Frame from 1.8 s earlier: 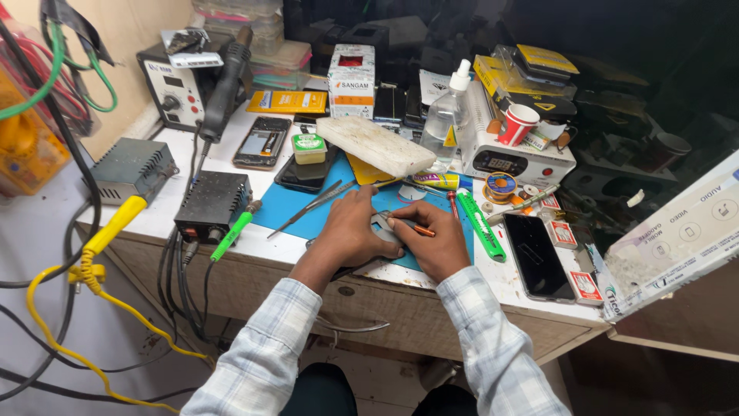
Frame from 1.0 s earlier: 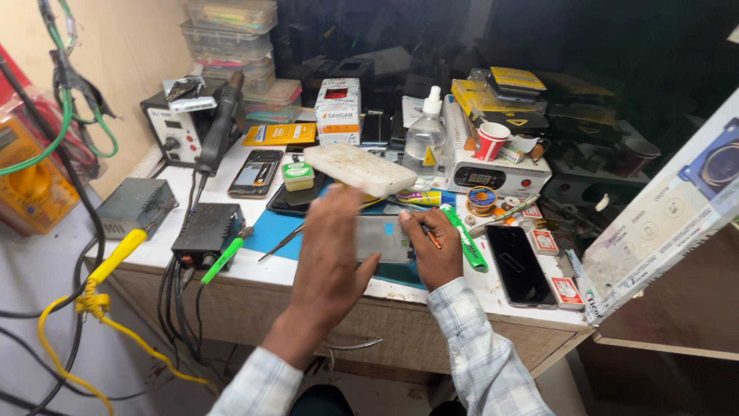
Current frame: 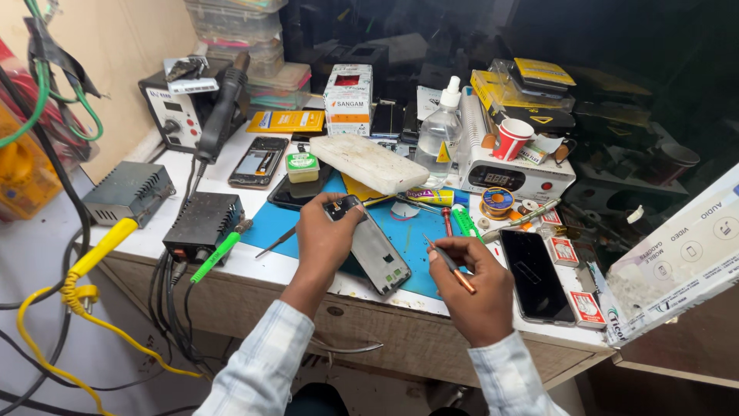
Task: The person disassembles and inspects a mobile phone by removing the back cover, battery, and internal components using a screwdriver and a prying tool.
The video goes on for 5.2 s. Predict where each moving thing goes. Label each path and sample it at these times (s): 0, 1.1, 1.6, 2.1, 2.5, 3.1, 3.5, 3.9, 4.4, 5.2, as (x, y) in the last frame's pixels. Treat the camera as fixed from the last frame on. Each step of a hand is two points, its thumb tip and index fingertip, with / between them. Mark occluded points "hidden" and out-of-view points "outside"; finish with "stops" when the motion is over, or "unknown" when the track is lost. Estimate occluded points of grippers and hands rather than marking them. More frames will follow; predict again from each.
grey phone chassis: (372, 245) (376, 247) (379, 245) (373, 244) (371, 242) (359, 235) (359, 233) (364, 239) (366, 242) (363, 246)
copper-handled precision knife: (453, 269) (441, 292) (437, 279) (412, 249) (454, 250) (439, 245) stops
worn white toothbrush: (521, 220) (521, 220) (521, 220) (521, 220) (521, 220) (521, 218) (521, 217) (512, 226) (422, 193) (422, 266)
left hand: (361, 206)/(349, 201) (360, 211)/(347, 204) (360, 212)/(342, 204) (358, 211)/(339, 205) (359, 205)/(346, 197) (346, 196)/(336, 181) (349, 194)/(341, 182) (353, 196)/(349, 186) (350, 196)/(354, 193) (348, 199)/(351, 195)
right hand: (433, 255)/(438, 243) (424, 278)/(430, 281) (421, 265)/(420, 264) (399, 242)/(401, 246) (449, 251)/(469, 269) (487, 183)/(491, 179) (543, 179)/(536, 171) (516, 225)/(506, 218) (406, 198)/(399, 177) (415, 280)/(404, 259)

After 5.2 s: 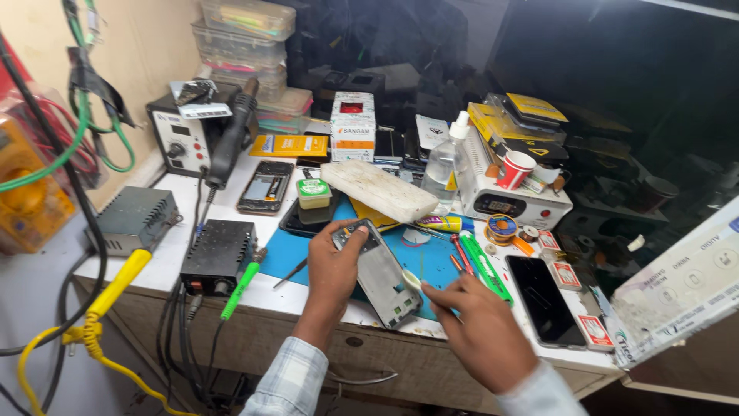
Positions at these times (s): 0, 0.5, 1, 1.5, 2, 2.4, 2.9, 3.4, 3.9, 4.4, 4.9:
grey phone chassis: (379, 275) (379, 275) (385, 266) (387, 267) (386, 263) (379, 247) (371, 260) (380, 269) (380, 270) stops
worn white toothbrush: (430, 292) (415, 288) (458, 289) (398, 370) (419, 318) (369, 265) (381, 238) (385, 227) (389, 227) (382, 242) (395, 230)
left hand: (365, 228)/(366, 224) (363, 230)/(367, 227) (366, 227)/(357, 225) (368, 227)/(359, 226) (366, 228)/(365, 210) (329, 212)/(372, 215) (362, 235)/(368, 220) (363, 246)/(369, 225) (365, 244)/(370, 229) stops
right hand: (436, 310)/(423, 289) (427, 306)/(413, 285) (463, 311)/(456, 285) (414, 400)/(389, 367) (425, 333)/(417, 306) (375, 279)/(363, 259) (382, 251)/(379, 231) (385, 241)/(381, 222) (393, 244)/(384, 225) (388, 252)/(379, 230) (393, 246)/(383, 224)

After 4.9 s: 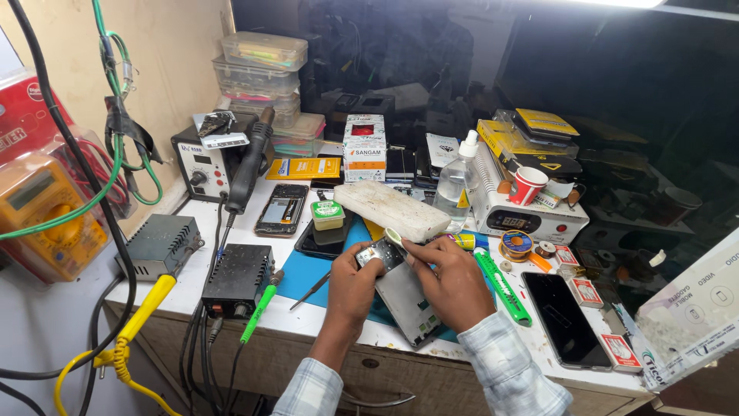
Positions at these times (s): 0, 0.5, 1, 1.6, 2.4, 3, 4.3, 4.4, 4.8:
grey phone chassis: (401, 294) (397, 296) (402, 284) (404, 293) (438, 320) (413, 301) stops
worn white toothbrush: (410, 250) (397, 253) (445, 256) (460, 260) (458, 265) (460, 265) hidden hidden (421, 212)
white foam block: (391, 210) (391, 210) (391, 210) (391, 210) (391, 210) (391, 210) (376, 195) (371, 193) (365, 197)
left hand: (380, 263)/(385, 251) (382, 264)/(387, 252) (381, 259)/(384, 244) (393, 256)/(393, 248) (427, 277)/(427, 273) (402, 270)/(404, 269) (404, 265)/(404, 261) stops
right hand: (408, 265)/(398, 244) (403, 266)/(393, 247) (444, 270)/(444, 246) (461, 277)/(462, 261) (462, 279)/(461, 265) (470, 289)/(466, 262) (401, 222)/(397, 203) (390, 216)/(382, 197) (463, 140)/(452, 128)

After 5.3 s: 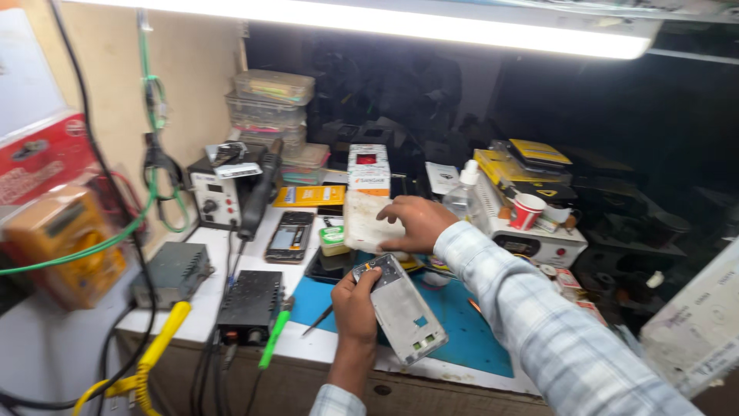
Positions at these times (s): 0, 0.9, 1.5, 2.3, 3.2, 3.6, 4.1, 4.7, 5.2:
grey phone chassis: (401, 309) (355, 307) (417, 312) (420, 319) stops
white foam block: (372, 222) (481, 304) (421, 332) stops
yellow padded envelope: (540, 151) (540, 151) (540, 151) (540, 151) (536, 151) (529, 152) (541, 137) (558, 185) (471, 415)
left hand: (378, 269)/(386, 272) (324, 278)/(341, 273) (396, 303)/(395, 295) outside (422, 282)/(384, 258) (386, 280)/(365, 275) (372, 279)/(360, 283) (363, 270)/(349, 274) outside
right hand: (385, 246)/(384, 220) (564, 358)/(575, 324) outside/(534, 383) (518, 241)/(516, 230) (552, 155)/(552, 148) (520, 161)/(541, 145) (557, 146)/(558, 139) (623, 199)/(620, 208) outside

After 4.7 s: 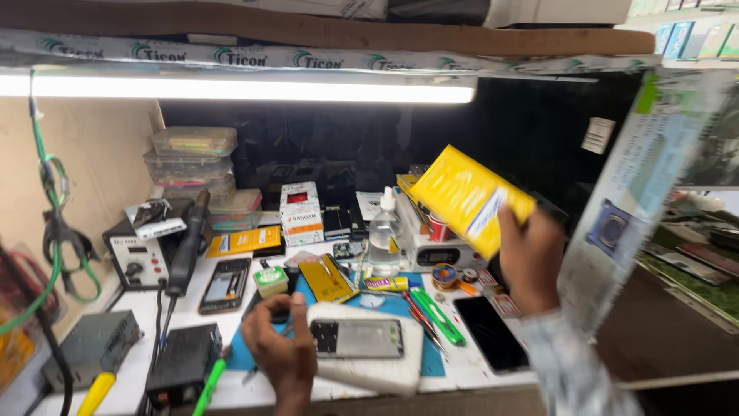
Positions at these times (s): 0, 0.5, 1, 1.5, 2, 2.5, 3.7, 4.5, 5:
grey phone chassis: (357, 339) (357, 339) (357, 339) (357, 339) (357, 339) (357, 339) (357, 339) (362, 338) (363, 318)
yellow padded envelope: (471, 200) outside outside (309, 289) (342, 267) stops
replacement phone screen with black front and yellow back: hidden hidden outside outside outside outside outside (452, 284) (464, 286)
left hand: (299, 297)/(288, 303) outside/(455, 403) (394, 415)/(380, 345) (301, 281)/(291, 273) (384, 408)/outside outside outside (345, 357)/(319, 310) (339, 306)/(333, 289)
right hand: (504, 208)/(506, 215) outside outside outside outside outside outside/(426, 375) (435, 301)/(455, 269) (441, 301)/(469, 270)

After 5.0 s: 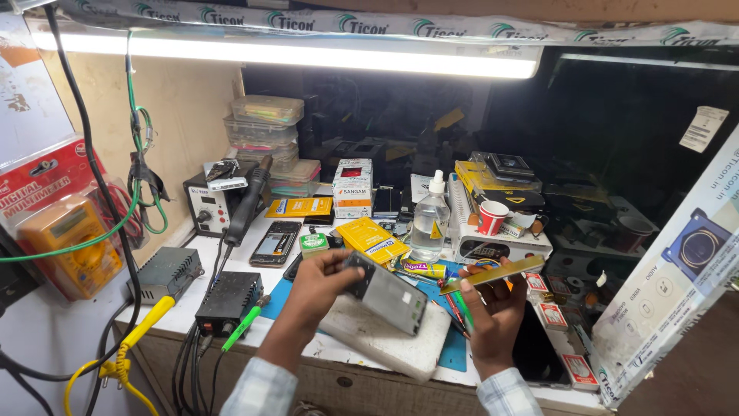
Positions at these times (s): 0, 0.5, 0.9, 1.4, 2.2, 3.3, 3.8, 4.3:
grey phone chassis: (385, 294) (367, 274) (363, 279) (362, 278) (366, 281) (365, 278) (357, 271) (352, 263)
replacement phone screen with black front and yellow back: (493, 275) (477, 278) (461, 278) (453, 279) (463, 294) (391, 264) (381, 276) (377, 275)
left hand: (362, 278)/(359, 262) (340, 242)/(342, 228) (315, 242)/(342, 242) (303, 248)/(340, 227) (321, 253)/(356, 236) (329, 249)/(363, 242) (324, 247)/(358, 238) (327, 246)/(357, 239)
right hand: (466, 287)/(501, 260) (450, 297)/(488, 259) (440, 309)/(472, 265) (432, 313)/(466, 264) (442, 318)/(476, 266) (377, 300)/(402, 250) (374, 314)/(394, 267) (372, 312)/(390, 269)

